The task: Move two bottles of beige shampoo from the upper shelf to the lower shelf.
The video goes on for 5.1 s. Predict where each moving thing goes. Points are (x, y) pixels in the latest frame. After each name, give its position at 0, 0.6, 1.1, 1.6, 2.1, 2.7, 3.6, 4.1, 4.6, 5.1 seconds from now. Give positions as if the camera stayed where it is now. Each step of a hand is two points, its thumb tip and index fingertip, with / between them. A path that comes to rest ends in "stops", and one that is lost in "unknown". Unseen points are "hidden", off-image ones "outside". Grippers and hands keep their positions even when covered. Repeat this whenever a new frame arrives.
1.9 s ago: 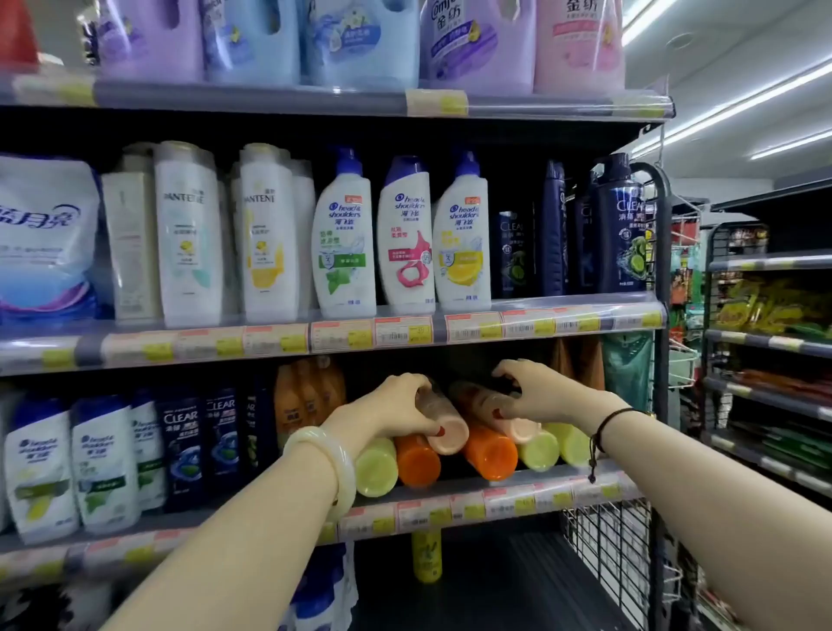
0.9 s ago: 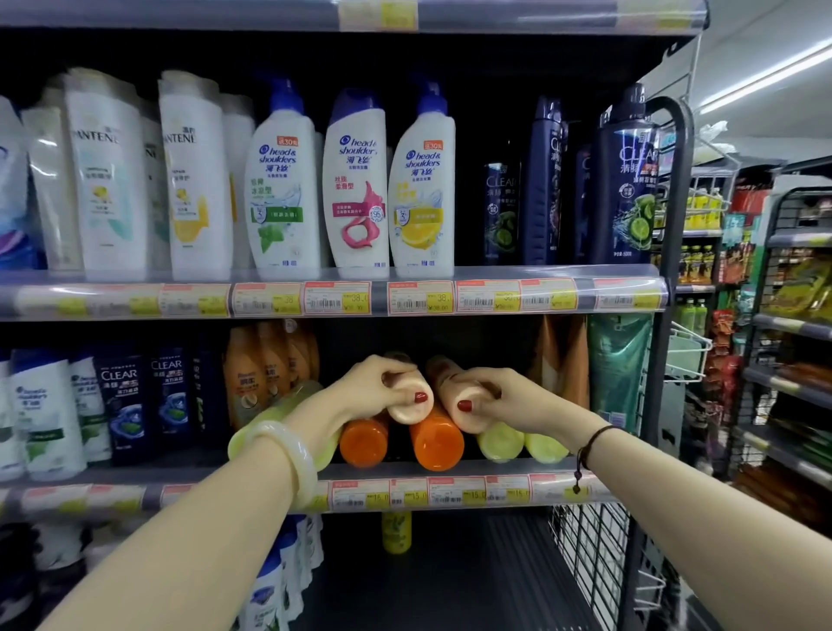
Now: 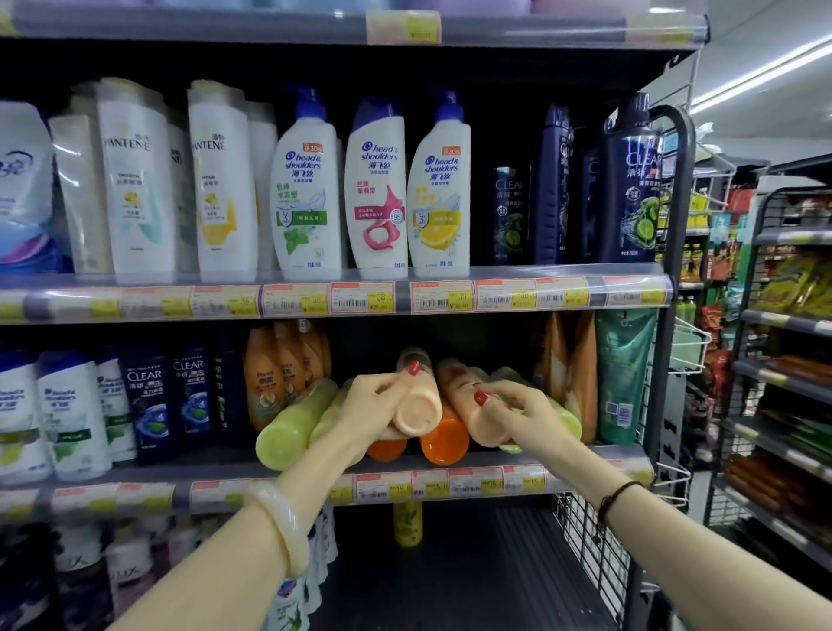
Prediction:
beige shampoo bottle: (416, 393) (407, 391) (408, 393) (426, 400) (423, 408) (418, 482) (502, 562) (534, 551) (537, 535) (536, 536)
beige shampoo bottle: (472, 401) (470, 394) (466, 393) (471, 408) (471, 414) (470, 475) (549, 563) (574, 555) (572, 537) (572, 538)
left hand: (417, 375)/(422, 378) (402, 414)/(380, 378) (411, 432)/(403, 386) (441, 438)/(432, 393) (430, 440)/(427, 396) (432, 538)/(424, 459) (509, 608)/(494, 533) (538, 588)/(515, 523) (536, 563)/(519, 514) (534, 567)/(517, 520)
right hand: (484, 399)/(471, 391) (482, 436)/(506, 394) (488, 450)/(475, 409) (484, 448)/(471, 421) (469, 472)/(467, 434) (472, 531)/(470, 462) (543, 611)/(536, 544) (568, 587)/(561, 532) (560, 564)/(563, 523) (561, 569)/(563, 535)

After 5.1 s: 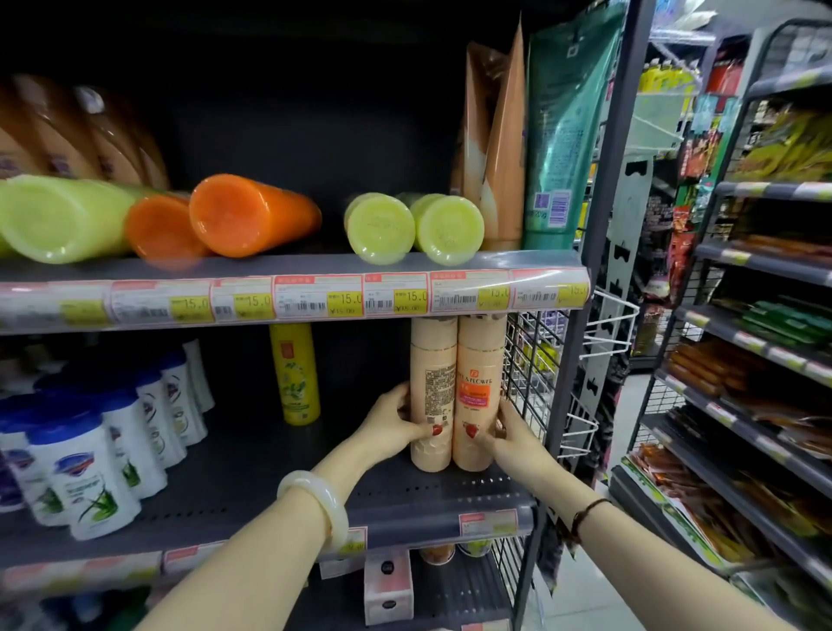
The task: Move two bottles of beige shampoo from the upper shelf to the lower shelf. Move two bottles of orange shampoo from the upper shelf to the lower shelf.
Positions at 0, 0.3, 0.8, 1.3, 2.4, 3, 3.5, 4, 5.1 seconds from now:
beige shampoo bottle: (433, 390) (394, 393) stops
beige shampoo bottle: (477, 389) (427, 392) stops
orange shampoo bottle: (169, 228) (169, 228) (169, 228) (169, 228) (188, 210) (172, 196) (132, 196) (150, 204) (161, 221)
orange shampoo bottle: (254, 216) (254, 216) (254, 216) (254, 216) (247, 201) (257, 191) (248, 201) (233, 194) (256, 213)
left hand: (436, 432)/(423, 384) (407, 460)/(403, 430) (273, 439)/(291, 403) (97, 309)/(161, 273) (181, 225)/(219, 191) (166, 186)/(210, 160) (127, 181)/(172, 146) (128, 218)/(131, 184) (157, 277)/(163, 244)
right hand: (469, 433)/(479, 399) (467, 465)/(479, 451) (308, 436)/(332, 406) (181, 319)/(230, 295) (232, 222)/(235, 171) (243, 193)/(245, 145) (232, 211)/(243, 148) (212, 194)/(235, 171) (203, 274)/(269, 235)

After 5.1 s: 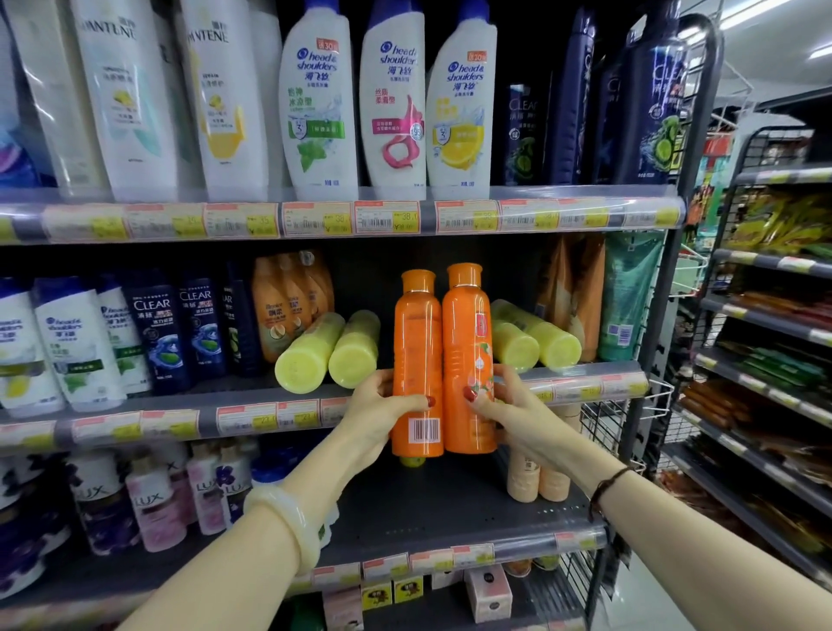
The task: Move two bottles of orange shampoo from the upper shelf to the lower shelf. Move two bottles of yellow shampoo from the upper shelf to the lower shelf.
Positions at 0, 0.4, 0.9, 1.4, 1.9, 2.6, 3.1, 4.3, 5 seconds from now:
orange shampoo bottle: (417, 366) (419, 388) (453, 462) (460, 468) (459, 459) (460, 459) (460, 461) (429, 488) (429, 488)
orange shampoo bottle: (468, 359) (473, 381) (500, 451) (499, 461) (494, 455) (493, 454) (494, 457) (473, 473) (473, 473)
left hand: (432, 403)/(413, 376) (438, 424)/(417, 385) (467, 503)/(453, 452) (470, 504)/(451, 461) (472, 486)/(448, 448) (469, 486)/(446, 449) (458, 498)/(437, 467) (319, 406)/(331, 375) (310, 376)/(324, 331)
right hand: (463, 403)/(473, 370) (468, 433)/(466, 384) (497, 501)/(495, 450) (494, 505)/(495, 457) (491, 491)/(493, 459) (489, 490)/(495, 461) (490, 488)/(498, 476) (359, 409)/(371, 379) (347, 380)/(342, 341)

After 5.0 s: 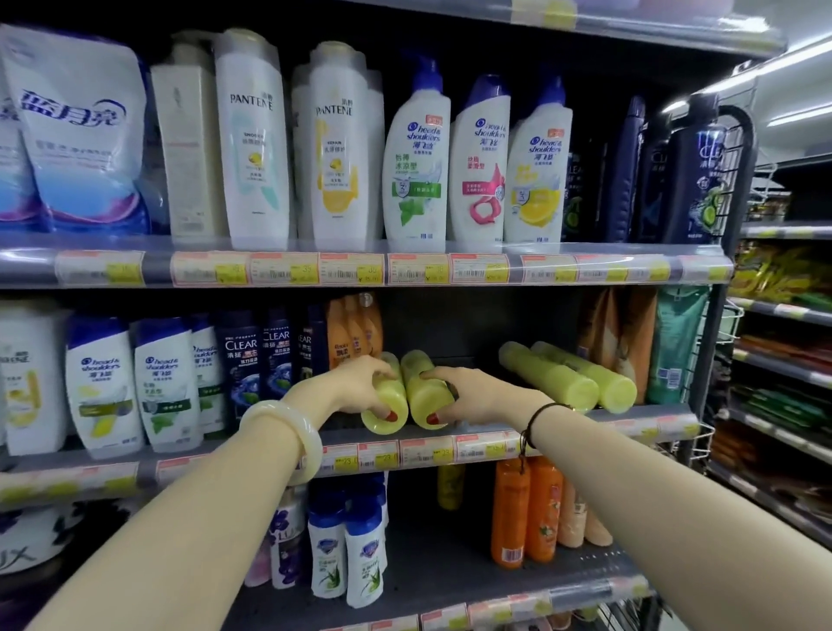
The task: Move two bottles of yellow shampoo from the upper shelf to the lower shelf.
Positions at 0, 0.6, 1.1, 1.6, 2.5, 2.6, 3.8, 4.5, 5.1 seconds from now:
yellow shampoo bottle with white cap: (385, 394) (395, 393) (400, 429) (401, 435) (429, 493) (433, 503) (437, 516) (431, 501) (431, 502)
yellow shampoo bottle with white cap: (425, 389) (438, 387) (445, 417) (447, 415) (475, 469) (480, 480) (462, 500) (455, 489) (455, 488)
left hand: (392, 417)/(396, 372) (409, 407)/(414, 372) (417, 457)/(411, 404) (425, 474)/(382, 419) (442, 516)/(419, 466) (446, 532)/(424, 480) (443, 539)/(412, 495) (434, 517)/(402, 480) (433, 515)/(403, 480)
right hand: (433, 422)/(421, 383) (450, 397)/(430, 373) (458, 443)/(442, 402) (445, 466)/(476, 419) (466, 513)/(479, 448) (470, 528)/(479, 455) (456, 532)/(461, 500) (448, 515)/(457, 488) (449, 511)/(457, 486)

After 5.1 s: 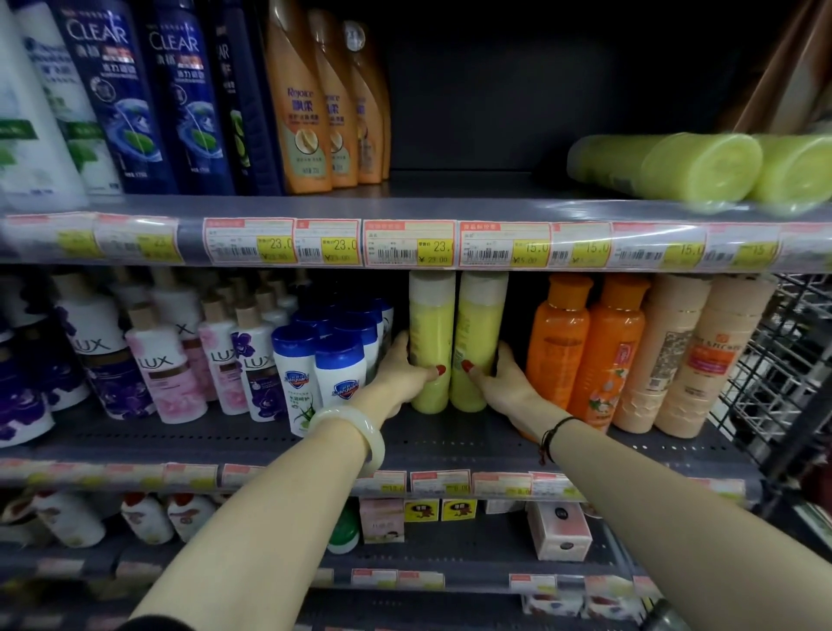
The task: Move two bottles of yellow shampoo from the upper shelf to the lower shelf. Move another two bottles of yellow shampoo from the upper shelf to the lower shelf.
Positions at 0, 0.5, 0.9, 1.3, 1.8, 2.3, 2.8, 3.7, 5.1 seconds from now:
yellow shampoo bottle with white cap: (477, 341) (475, 343) (485, 322) stops
yellow shampoo bottle with white cap: (663, 167) (663, 167) (663, 167) (663, 167) (663, 167) (659, 166) (659, 145) (645, 161) (617, 225)
yellow shampoo bottle with white cap: (783, 169) (783, 169) (783, 169) (783, 169) (783, 169) (756, 141) (760, 114) (770, 125) (737, 202)
left hand: (443, 368)/(412, 327) (440, 372)/(416, 347) (430, 400)/(422, 375) (536, 298)/(528, 287) (788, 138)/(742, 113) (749, 170)/(710, 127) (712, 123)/(693, 98) (743, 142)/(703, 102) (667, 259)/(608, 208)
right hand: (464, 365)/(481, 341) (471, 369)/(483, 366) (481, 395)/(489, 379) (595, 288)/(586, 279) outside (806, 177)/(770, 129) (768, 123)/(743, 99) (796, 156)/(780, 88) (709, 246)/(720, 223)

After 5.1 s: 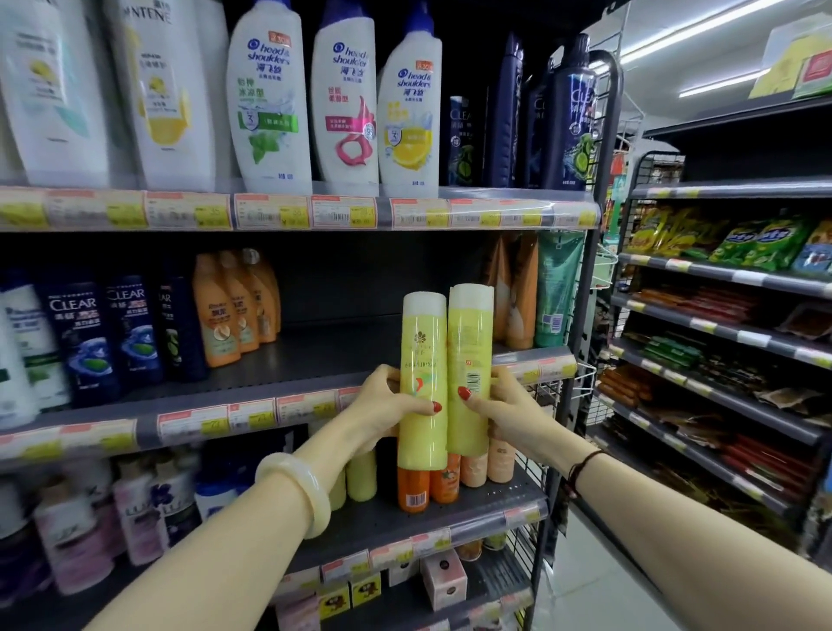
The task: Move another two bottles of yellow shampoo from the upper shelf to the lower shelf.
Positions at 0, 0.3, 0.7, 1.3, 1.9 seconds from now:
yellow shampoo bottle with white cap: (422, 381) (392, 424) (352, 478) (324, 481) (326, 474)
yellow shampoo bottle with white cap: (469, 370) (436, 403) (398, 467) (365, 472) (365, 464)
left hand: (438, 410)/(414, 378) (408, 450)/(387, 404) (367, 518)/(343, 458) (342, 510)/(316, 469) (340, 501)/(316, 463)
right hand: (457, 397)/(468, 376) (434, 442)/(436, 400) (391, 514)/(395, 455) (356, 510)/(365, 470) (359, 497)/(369, 461)

